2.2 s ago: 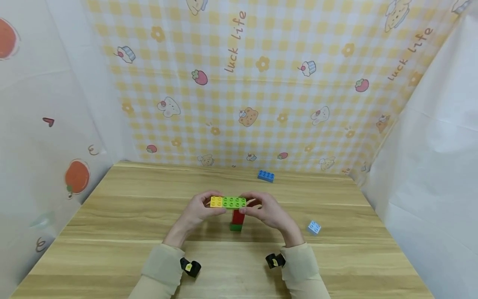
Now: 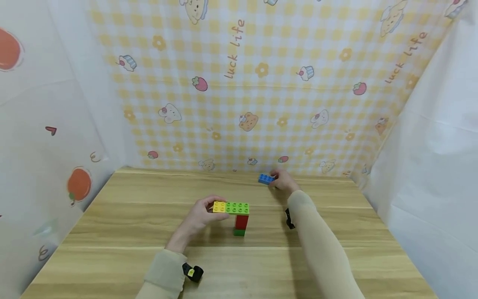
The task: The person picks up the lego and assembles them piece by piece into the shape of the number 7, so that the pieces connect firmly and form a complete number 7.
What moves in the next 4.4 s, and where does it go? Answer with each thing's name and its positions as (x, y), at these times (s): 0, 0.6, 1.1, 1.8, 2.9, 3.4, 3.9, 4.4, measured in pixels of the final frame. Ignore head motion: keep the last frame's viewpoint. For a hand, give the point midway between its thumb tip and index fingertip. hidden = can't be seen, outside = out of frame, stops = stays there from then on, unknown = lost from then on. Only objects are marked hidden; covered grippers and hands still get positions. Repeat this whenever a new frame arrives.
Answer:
long blue lego brick: (266, 179) (266, 180) (263, 177) (258, 173) (235, 193) (230, 198) (227, 202) (227, 204)
right hand: (267, 180) (268, 183) (263, 180) (257, 178) (235, 199) (230, 202) (227, 205) (228, 207)

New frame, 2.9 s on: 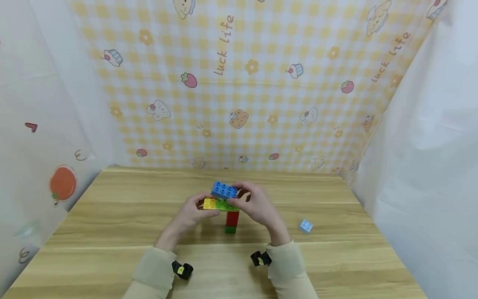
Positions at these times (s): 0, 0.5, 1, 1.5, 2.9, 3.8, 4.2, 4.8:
red, green and yellow lego assembly: (231, 213) (231, 215) (231, 218) (231, 220) (230, 225) stops
long blue lego brick: (224, 190) (220, 195) (217, 199) stops
right hand: (225, 196) (220, 199) (217, 203) (218, 204) stops

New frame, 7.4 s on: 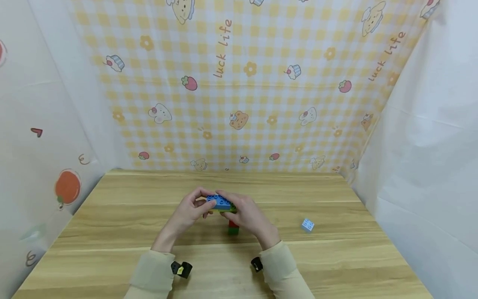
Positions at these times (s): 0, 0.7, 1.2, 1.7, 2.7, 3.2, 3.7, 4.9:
small light blue lego brick: (308, 225) (308, 225) (308, 225) (308, 225) (307, 225) (307, 226) (296, 226) (251, 207)
right hand: (215, 204) (216, 205) (240, 207) (282, 207) (305, 226) (305, 232) (294, 230) (248, 212)

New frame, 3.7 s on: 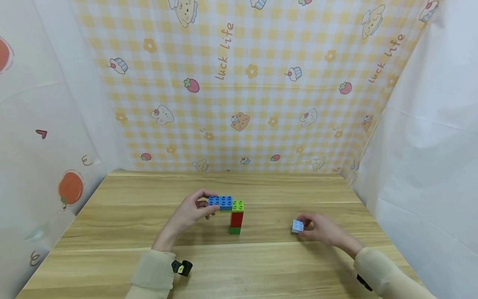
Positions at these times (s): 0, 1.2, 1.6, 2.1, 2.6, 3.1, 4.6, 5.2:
small light blue lego brick: (297, 226) (253, 207) (244, 205) (241, 203) stops
right hand: (296, 231) (249, 212) (240, 209) (237, 207) stops

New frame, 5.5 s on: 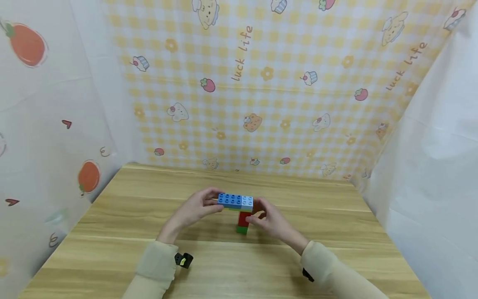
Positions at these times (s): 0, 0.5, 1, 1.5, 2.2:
red, green and yellow lego assembly: (243, 217) (247, 216) (259, 213) (259, 209) (254, 217)
long blue lego brick: (230, 200) (232, 201) (245, 195) (246, 194) (243, 202)
small light blue lego brick: (247, 203) (249, 202) (261, 196) (260, 195) (255, 204)
left hand: (221, 202) (221, 200) (234, 195) (235, 193) (233, 201)
right hand: (244, 211) (248, 216) (260, 215) (260, 213) (256, 213)

